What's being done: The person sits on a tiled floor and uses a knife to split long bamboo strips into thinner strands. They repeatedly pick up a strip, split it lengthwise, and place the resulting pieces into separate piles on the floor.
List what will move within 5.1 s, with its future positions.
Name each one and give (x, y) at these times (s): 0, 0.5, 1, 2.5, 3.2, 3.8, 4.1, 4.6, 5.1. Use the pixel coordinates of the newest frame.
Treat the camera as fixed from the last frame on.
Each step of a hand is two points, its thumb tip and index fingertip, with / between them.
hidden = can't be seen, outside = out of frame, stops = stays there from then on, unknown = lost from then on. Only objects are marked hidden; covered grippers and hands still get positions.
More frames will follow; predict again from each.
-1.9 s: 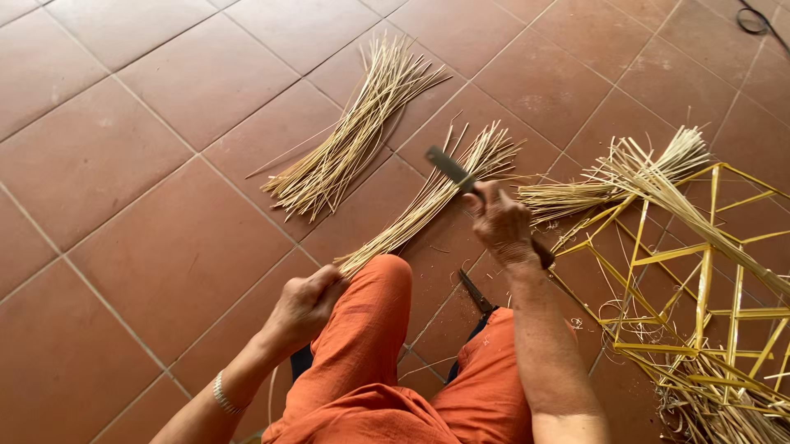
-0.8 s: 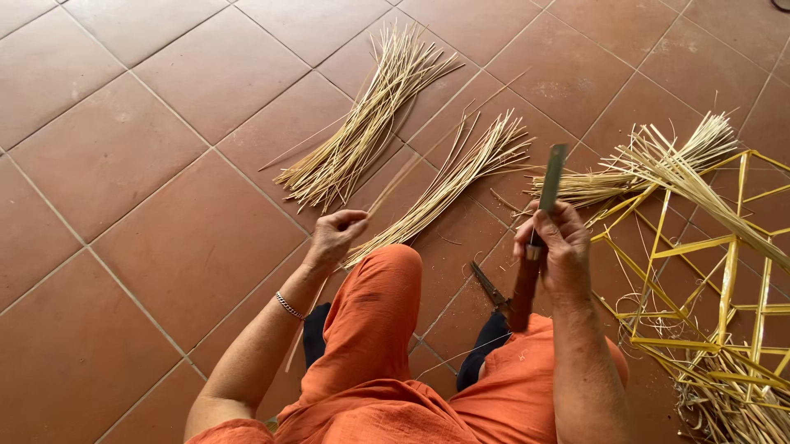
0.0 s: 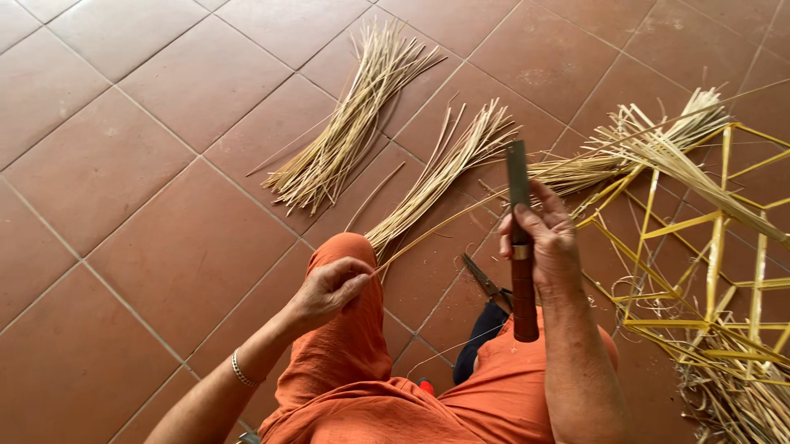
knife with wooden handle: (521, 242) (444, 299) (462, 273) (493, 248) (475, 262) (481, 260) (493, 255) stops
long thin bamboo strip: (543, 176) (520, 147) (546, 151) (489, 212) (453, 236) (442, 241) (422, 258) (399, 272) (385, 280)
left hand: (365, 278)/(373, 277) (393, 272)/(401, 272) (369, 306)/(378, 310) (290, 324)/(288, 332) (393, 259)/(388, 244) (393, 268)/(396, 272) (378, 277)/(381, 282) (361, 288)/(362, 295) (349, 295)/(350, 303)
right hand: (518, 206)/(520, 179) (425, 270)/(414, 248) (449, 245)/(446, 236) (485, 218)/(487, 218) (464, 231)/(465, 232) (471, 230)/(472, 230) (483, 226)/(484, 225) (487, 226)/(487, 224) (490, 226)/(490, 225)

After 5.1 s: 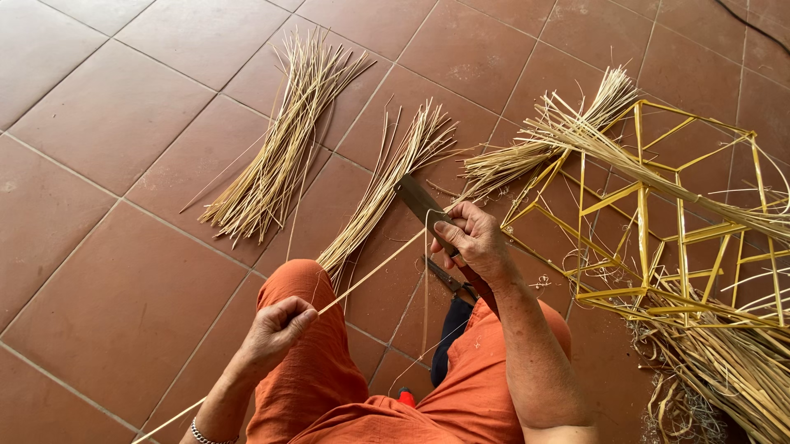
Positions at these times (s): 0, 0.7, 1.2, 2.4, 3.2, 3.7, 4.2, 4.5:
knife with wooden handle: (452, 250) (459, 255) (434, 270) (501, 230) (429, 280) (445, 278) (425, 281) (483, 247)
long thin bamboo strip: (346, 294) (320, 298) (325, 300) (293, 327) (276, 351) (270, 352) (262, 349) (253, 348)
left hand: (312, 314)/(314, 322) (295, 314)/(299, 320) (342, 281)/(329, 254) (357, 285)/(357, 282) (355, 273)/(354, 273) stops
right hand: (439, 223)/(440, 222) (447, 225)/(439, 202) (419, 243)/(412, 228) (490, 196)/(488, 195) (410, 260)/(410, 213) (430, 257)/(434, 199) (406, 269)/(396, 230) (469, 215)/(478, 175)

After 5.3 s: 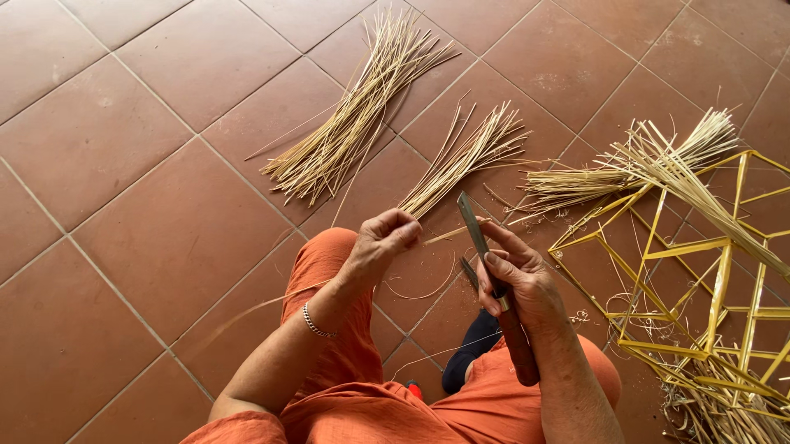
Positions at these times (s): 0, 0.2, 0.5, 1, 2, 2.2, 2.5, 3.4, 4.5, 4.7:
knife with wooden handle: (499, 290) (501, 291) (514, 286) (525, 290) (489, 284) (477, 288) (468, 291) (472, 295) (513, 269) (522, 266)
long thin bamboo strip: (358, 268) (332, 270) (347, 255) (397, 216) (549, 173) (529, 186) (506, 192) (504, 200) (470, 254) (450, 274)
left hand: (414, 228)/(418, 232) (397, 210)/(407, 226) (417, 264)/(426, 274) (392, 200)/(404, 196) (402, 298)/(409, 304) (401, 291)/(408, 279) (425, 279)/(427, 276) (424, 286)/(427, 286) (399, 314)/(397, 316) (381, 321)/(378, 322)
right hand: (490, 254)/(476, 222) (494, 256)/(481, 222) (512, 249)/(502, 214) (525, 255)/(514, 213) (478, 252)/(476, 234) (465, 258)/(464, 241) (454, 263)/(453, 247) (458, 265)/(458, 253) (504, 239)/(506, 229) (518, 236)/(519, 228)

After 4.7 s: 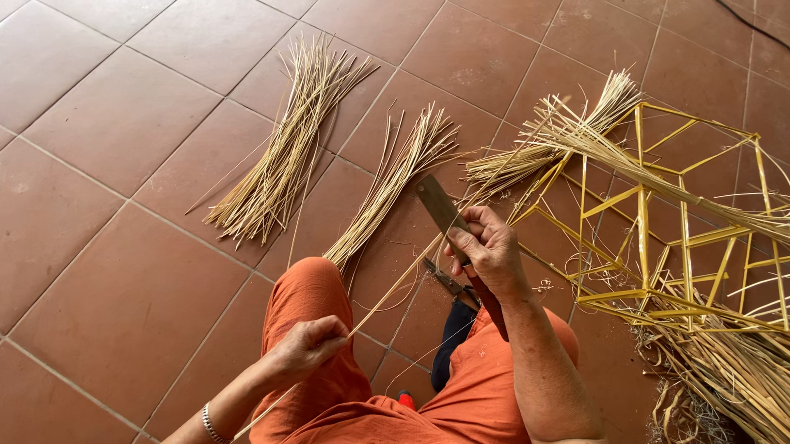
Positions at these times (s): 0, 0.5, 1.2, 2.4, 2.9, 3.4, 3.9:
knife with wooden handle: (464, 258) (457, 263) (482, 255) (426, 296) (447, 280) (448, 286) (427, 292)
long thin bamboo strip: (401, 281) (404, 280) (405, 278) (433, 152) (442, 171) (465, 146) (456, 145)
left hand: (346, 344)/(344, 346) (358, 324)/(362, 328) (344, 337)/(346, 336) (380, 248)/(387, 249) (379, 259)/(389, 250) (378, 258)/(383, 256) (379, 253)/(378, 251)
right hand: (453, 230)/(453, 222) (446, 233)/(448, 227) (472, 225)/(471, 220) (408, 268)/(396, 234) (437, 247)/(428, 213) (435, 251)/(435, 208) (410, 263)/(400, 229)

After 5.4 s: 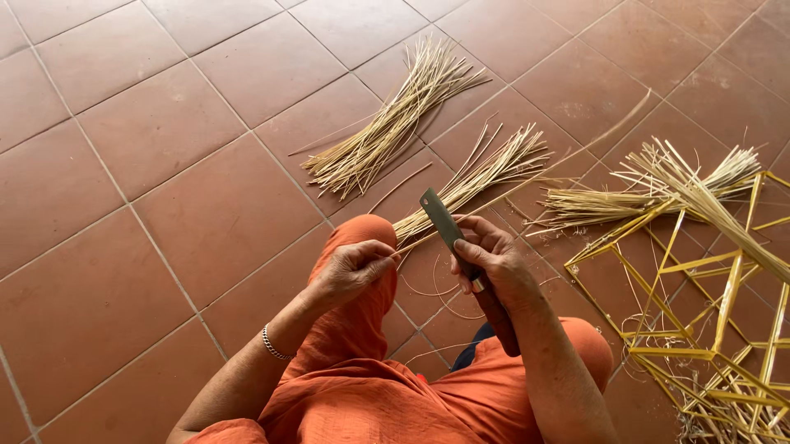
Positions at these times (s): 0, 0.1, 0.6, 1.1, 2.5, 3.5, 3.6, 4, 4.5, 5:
knife with wooden handle: (472, 274) (476, 267) (490, 249) (443, 283) (469, 264) (491, 254) (497, 253) (448, 262) (453, 261) (442, 270)
long thin bamboo strip: (518, 187) (518, 185) (532, 138) (525, 149) (556, 152) (547, 190) (554, 190) (576, 143) (562, 144) (553, 145)
left hand: (389, 261)/(397, 257) (385, 258)/(396, 254) (395, 248)/(402, 236) (412, 265)/(427, 262) (421, 255)/(417, 246) (314, 223)/(311, 230) (289, 240)/(283, 239) (401, 251)/(405, 236) (404, 258)/(406, 263) (404, 256)/(408, 256)
right hand: (458, 240)/(447, 222) (465, 234)/(455, 218) (482, 224)/(478, 198) (430, 263)/(425, 245) (461, 236)/(455, 228) (488, 222)/(486, 217) (494, 222)/(493, 221) (440, 233)/(436, 230) (443, 237)/(438, 231) (430, 244)/(427, 238)

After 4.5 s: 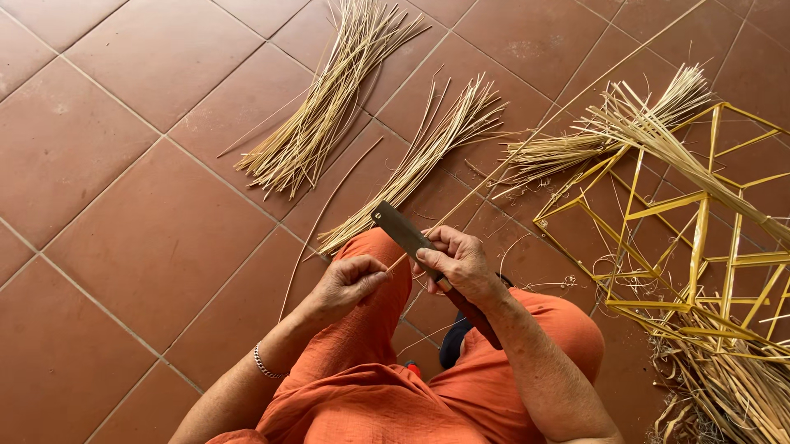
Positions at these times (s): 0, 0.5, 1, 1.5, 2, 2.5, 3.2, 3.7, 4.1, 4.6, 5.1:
knife with wooden handle: (438, 275) (428, 286) (451, 269) (462, 262) (452, 272) (448, 277) (454, 271) (467, 262) (487, 252) (520, 239) (501, 254)
long thin bamboo strip: (537, 132) (527, 134) (527, 149) (506, 185) (472, 214) (473, 195) (465, 214) (439, 241) (414, 263) (408, 263) (384, 235)
left hand: (385, 277)/(389, 281) (385, 275)/(389, 273) (376, 288)/(379, 291) (363, 289)/(366, 283) (389, 251)/(391, 260) (354, 212)/(364, 223) (386, 284)/(388, 285) (364, 301)/(367, 302) (345, 313)/(347, 316) (315, 316)/(319, 319) (350, 270)/(358, 269)
right hand: (423, 251)/(417, 244) (411, 261)/(406, 253) (439, 240)/(438, 234) (453, 232)/(451, 228) (439, 243)/(437, 239) (434, 252)/(431, 247) (442, 243)/(441, 238) (455, 234)/(454, 230) (480, 222)/(480, 217) (518, 209)/(523, 207) (498, 227)/(489, 210)

